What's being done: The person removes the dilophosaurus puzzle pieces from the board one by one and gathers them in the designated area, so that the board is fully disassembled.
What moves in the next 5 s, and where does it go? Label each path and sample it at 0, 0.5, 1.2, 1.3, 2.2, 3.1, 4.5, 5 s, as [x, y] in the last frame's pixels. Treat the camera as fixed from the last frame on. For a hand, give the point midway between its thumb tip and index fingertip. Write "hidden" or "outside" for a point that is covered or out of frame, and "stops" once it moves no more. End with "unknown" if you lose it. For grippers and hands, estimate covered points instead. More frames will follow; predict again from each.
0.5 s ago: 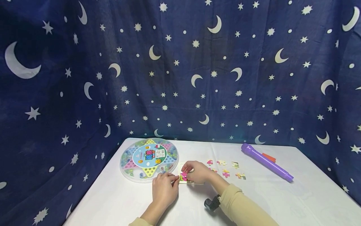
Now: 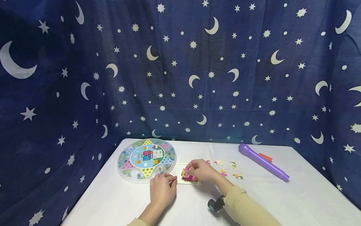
pink and green puzzle piece: [186, 175] [206, 178] [211, 181] [212, 181] hidden hidden [212, 179] [212, 179]
mostly pink puzzle piece: [191, 179] [191, 179] [191, 179] [191, 179] [191, 179] [188, 177] [214, 173] [225, 181]
right hand: [187, 173] [207, 176] [214, 180] [215, 181] [198, 174] [193, 178] [215, 175] [227, 180]

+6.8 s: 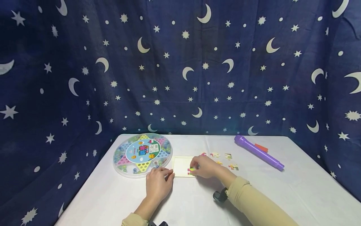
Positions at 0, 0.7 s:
green and pink corner puzzle piece: [192, 169] [202, 172]
right hand: [192, 172] [200, 169]

